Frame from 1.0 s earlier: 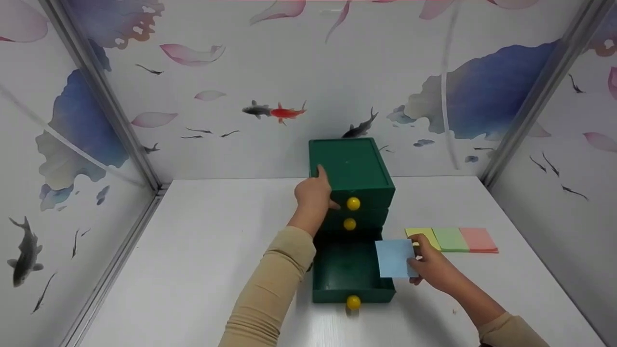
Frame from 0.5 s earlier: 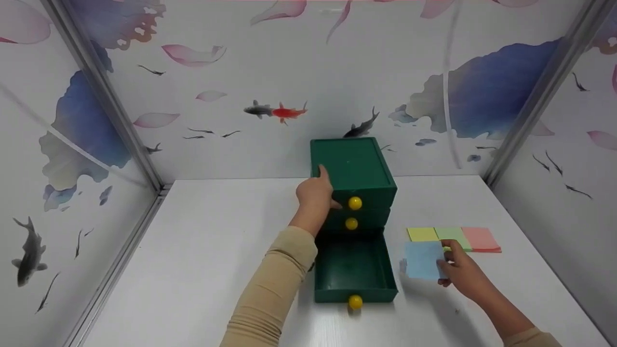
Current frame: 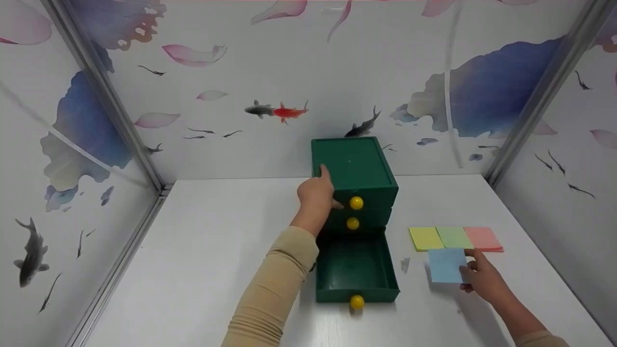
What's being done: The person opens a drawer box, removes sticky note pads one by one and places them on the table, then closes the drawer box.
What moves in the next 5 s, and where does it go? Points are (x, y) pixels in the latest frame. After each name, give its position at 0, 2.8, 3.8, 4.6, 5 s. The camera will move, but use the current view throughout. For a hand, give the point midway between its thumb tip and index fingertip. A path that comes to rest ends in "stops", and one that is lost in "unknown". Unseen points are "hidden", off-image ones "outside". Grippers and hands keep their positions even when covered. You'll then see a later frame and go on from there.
blue sticky note pad: (447, 266) (467, 264) hidden (467, 264) (467, 264)
right hand: (464, 259) (484, 261) (441, 259) (402, 282) (398, 288)

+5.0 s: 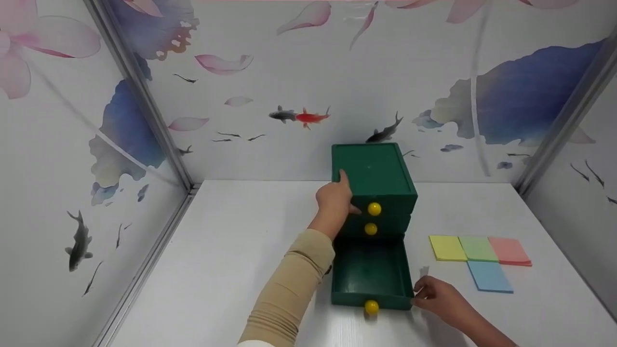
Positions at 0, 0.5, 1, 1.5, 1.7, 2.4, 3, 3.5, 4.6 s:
green drawer with yellow knob: (371, 278) (373, 275) (374, 270) (374, 265) (374, 262) (370, 255) (368, 247) (367, 244) hidden
right hand: (415, 296) (417, 294) (418, 287) (417, 276) (416, 271) (411, 259) (408, 244) (406, 240) unknown

